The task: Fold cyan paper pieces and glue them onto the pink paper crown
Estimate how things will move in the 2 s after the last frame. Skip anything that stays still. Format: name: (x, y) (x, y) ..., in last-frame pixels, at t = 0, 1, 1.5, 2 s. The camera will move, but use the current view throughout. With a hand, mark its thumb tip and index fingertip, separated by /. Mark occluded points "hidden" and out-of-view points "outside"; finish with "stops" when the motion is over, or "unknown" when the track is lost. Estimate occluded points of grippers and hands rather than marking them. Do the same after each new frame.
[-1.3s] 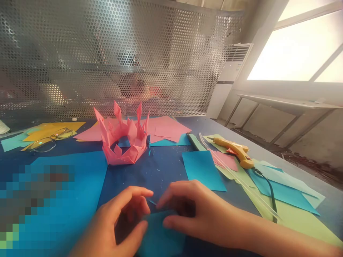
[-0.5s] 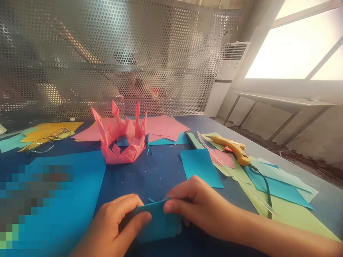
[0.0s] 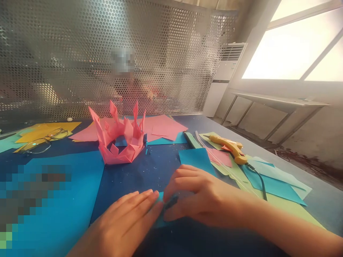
cyan folded paper piece: (163, 211) (152, 215) (151, 212) (150, 208)
right hand: (177, 202)/(168, 221) (166, 225)/(181, 218) (160, 238)/(153, 223) (158, 217)/(167, 220)

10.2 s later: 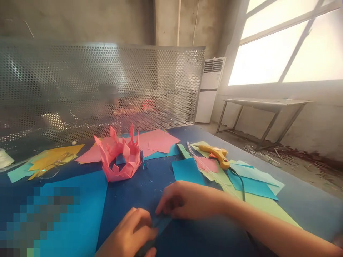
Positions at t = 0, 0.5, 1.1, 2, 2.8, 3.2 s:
cyan folded paper piece: (159, 227) (142, 186) (143, 170) (150, 176) (147, 170) (147, 172)
left hand: (146, 239)/(155, 238) (137, 170)/(137, 167) (144, 174)/(144, 169) (146, 178)/(145, 177) (146, 175)/(145, 174) (146, 176)/(146, 174)
right hand: (176, 216)/(158, 217) (151, 188)/(151, 186) (146, 179)/(148, 177) (149, 185)/(155, 181) (148, 179)/(151, 181) (149, 179)/(151, 179)

